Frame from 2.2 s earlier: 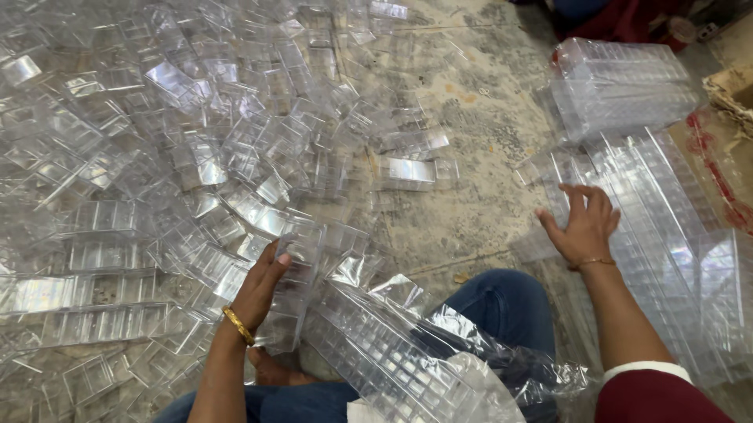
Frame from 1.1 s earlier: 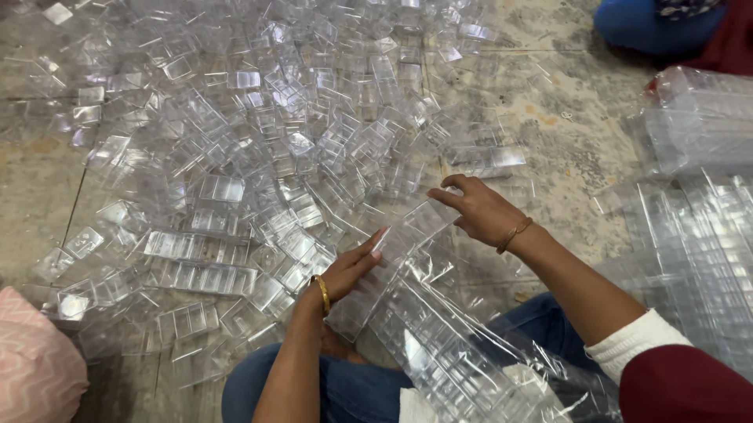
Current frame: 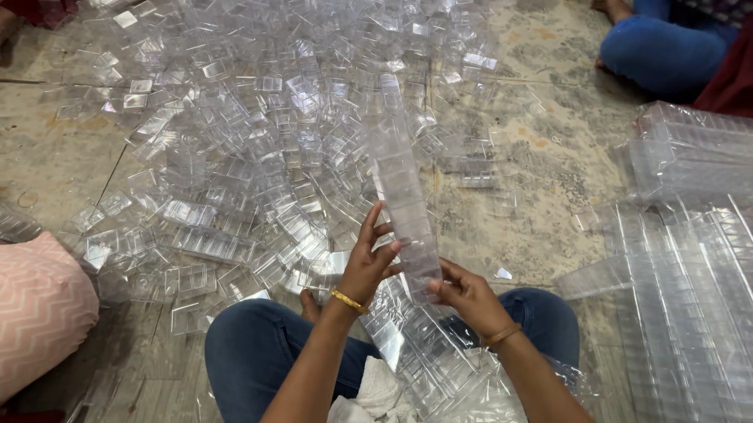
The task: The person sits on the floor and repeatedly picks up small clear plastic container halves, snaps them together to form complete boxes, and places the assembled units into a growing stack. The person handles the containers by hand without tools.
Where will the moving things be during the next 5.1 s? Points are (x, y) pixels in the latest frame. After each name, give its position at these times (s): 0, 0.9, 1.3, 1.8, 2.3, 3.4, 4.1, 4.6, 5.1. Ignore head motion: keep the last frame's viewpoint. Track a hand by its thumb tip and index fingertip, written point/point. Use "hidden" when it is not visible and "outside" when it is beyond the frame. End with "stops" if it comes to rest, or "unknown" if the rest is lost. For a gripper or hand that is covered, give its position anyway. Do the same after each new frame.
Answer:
long stack of clear plastic boxes: (402, 206) (406, 223) (396, 219) (395, 214) (339, 174) (330, 192) (369, 202) (368, 206) (356, 195)
small clear box half: hidden hidden hidden hidden (507, 202) (507, 202) (510, 200) (512, 242) (503, 252)
left hand: (400, 244)/(377, 203) (385, 251)/(397, 239) (395, 260)/(395, 242) (415, 281)/(392, 241) (365, 253)/(332, 208) (347, 266)/(324, 215) (367, 265)/(347, 223) (365, 259)/(347, 221) (363, 256)/(347, 216)
right hand: (431, 284)/(430, 257) (421, 315)/(427, 266) (430, 301)/(426, 265) (411, 306)/(429, 259) (537, 289)/(565, 259) (620, 282)/(657, 264) (500, 221)/(494, 189) (498, 238)/(509, 227) (485, 262)/(494, 230)

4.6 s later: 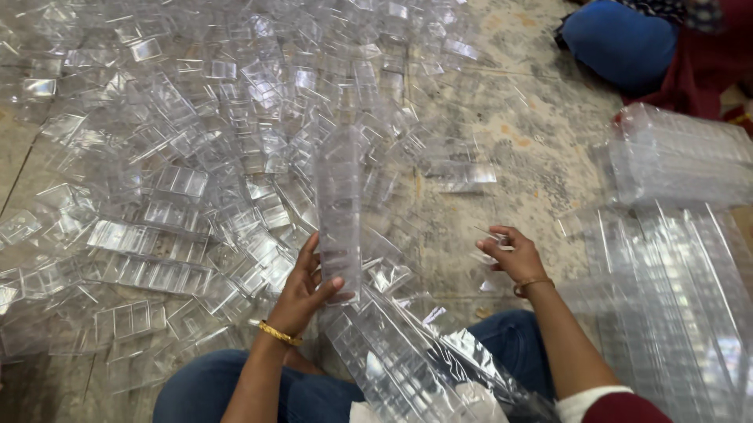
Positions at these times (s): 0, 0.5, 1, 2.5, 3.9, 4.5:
long stack of clear plastic boxes: (340, 217) (327, 207) (355, 211) (357, 246) (361, 229) (379, 250)
small clear box half: (494, 249) (490, 270) (396, 304) hidden hidden hidden
left hand: (339, 280)/(317, 233) (337, 278)/(317, 229) (377, 285)/(344, 233) (362, 337)/(344, 273) (356, 297)/(327, 266) (363, 312)/(337, 271)
right hand: (479, 244)/(490, 229) (469, 278)/(477, 240) (388, 325)/(394, 283) (381, 341)/(371, 297) (364, 335)/(359, 303) (383, 310)/(400, 254)

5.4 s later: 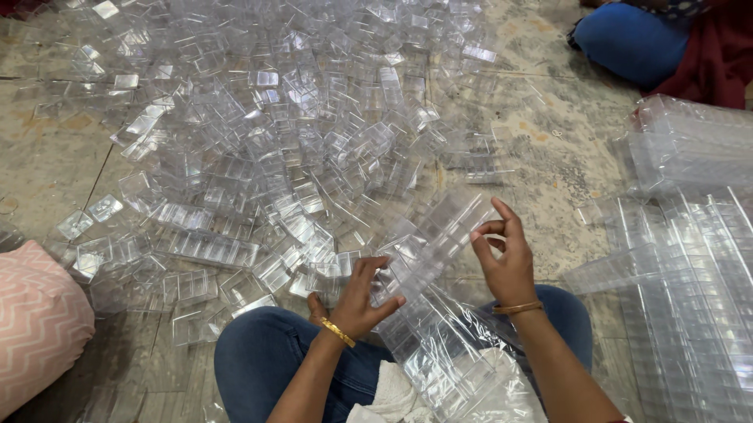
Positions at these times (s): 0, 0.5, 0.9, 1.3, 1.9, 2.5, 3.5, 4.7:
long stack of clear plastic boxes: (433, 244) (407, 226) (390, 245) (432, 257) (705, 422) outside hidden hidden
clear plastic bag of box stacks: (453, 358) (453, 358) (453, 358) (453, 358) (444, 320) (448, 326) (503, 358) outside
left hand: (403, 301)/(386, 258) (383, 257)/(394, 233) (327, 227)/(315, 211) (378, 234)/(350, 193) (550, 420)/(571, 409) (584, 378)/(610, 355) outside/(732, 422) outside/(556, 422)
right hand: (473, 237)/(496, 200) (416, 323)/(424, 268) (437, 319)/(451, 269) (481, 321)/(505, 270) outside outside outside/(666, 396) outside

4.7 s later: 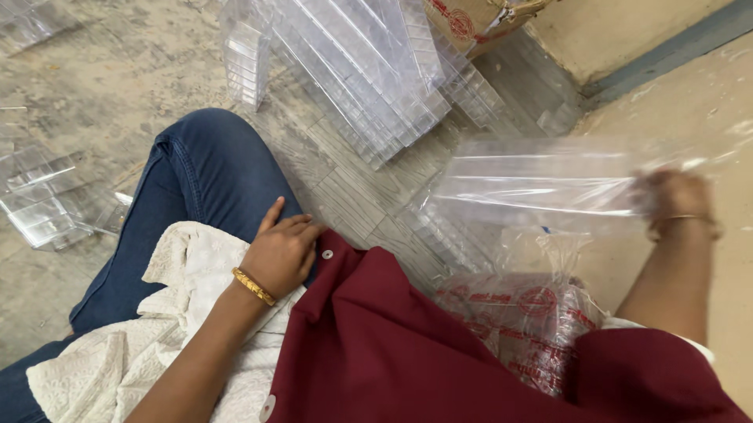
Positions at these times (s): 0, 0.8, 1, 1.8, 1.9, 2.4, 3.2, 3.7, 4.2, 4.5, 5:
clear plastic bag of box stacks: (547, 188) (455, 204) stops
short stack of clear plastic boxes: (421, 41) (421, 41) (421, 41) (421, 41) (421, 41) (407, 13) (335, 9) (373, 47) (347, 18) (341, 15) (299, 24)
narrow stack of clear plastic boxes: (245, 65) (245, 65) (245, 65) (245, 65) (245, 65) (245, 65) (266, 47) (304, 52) hidden hidden hidden
left hand: (310, 247)/(321, 226) (313, 237)/(330, 225) (314, 237)/(330, 225) (316, 253)/(329, 236) (311, 255)/(330, 240) (298, 224)/(308, 195) (307, 77)/(235, 17) (318, 88)/(275, 24) (307, 81)/(278, 35) (307, 85)/(270, 34) (299, 79)/(257, 36)
right hand: (637, 170)/(621, 169) (560, 197)/(573, 205) (511, 159)/(526, 161) (263, 155)/(263, 128) (327, 117)/(341, 86) (400, 55)/(433, 17) (353, 66)/outside (398, 61)/(381, 10) (376, 16)/outside (365, 8)/outside (304, 6)/outside

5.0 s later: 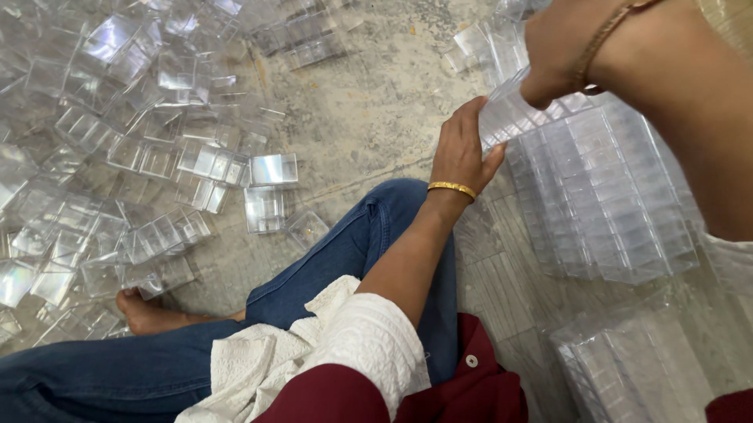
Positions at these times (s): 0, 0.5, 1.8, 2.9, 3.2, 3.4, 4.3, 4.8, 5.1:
short stack of clear plastic boxes: (535, 103) (562, 68) (741, 143) hidden hidden hidden hidden hidden hidden
heap of loose clear box halves: (124, 135) (124, 135) (124, 135) (124, 135) (124, 135) outside outside outside outside
left hand: (501, 147)/(481, 97) (506, 139)/(485, 86) (382, 143)/(391, 139) (311, 220)/(290, 155) (153, 179)/(140, 149) (76, 201)/(32, 212) (133, 64)/(131, 45) outside outside
right hand: (556, 95)/(565, 75) (667, 94)/(683, 79) (685, 225)/(740, 208) (533, 133)/(552, 103) (322, 198)/(319, 166) (326, 197)/(330, 175) (305, 76)/(313, 67) outside outside

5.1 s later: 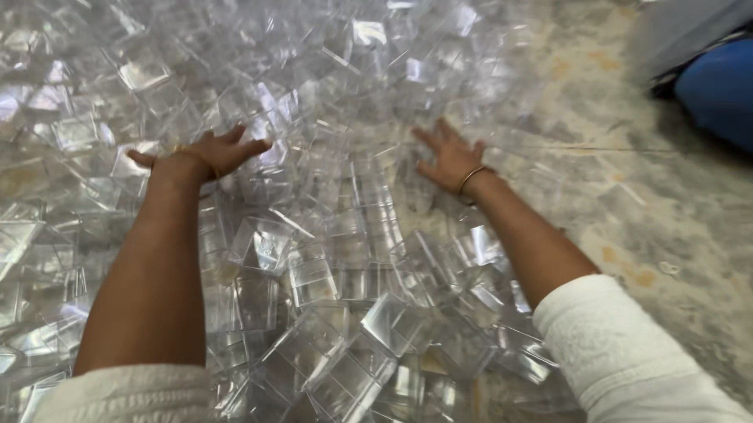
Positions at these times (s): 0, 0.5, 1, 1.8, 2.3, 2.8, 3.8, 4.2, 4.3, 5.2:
heap of loose clear box halves: (306, 235) (309, 300) (323, 370) outside outside outside outside outside stops
left hand: (282, 142)/(244, 115) (279, 211)/(266, 162) (268, 371)/(268, 315) (466, 352)/(462, 319) outside outside outside outside outside outside
right hand: (407, 168)/(407, 123) (396, 204)/(380, 180) (426, 392)/(387, 342) (561, 373)/(523, 330) outside outside outside outside outside outside

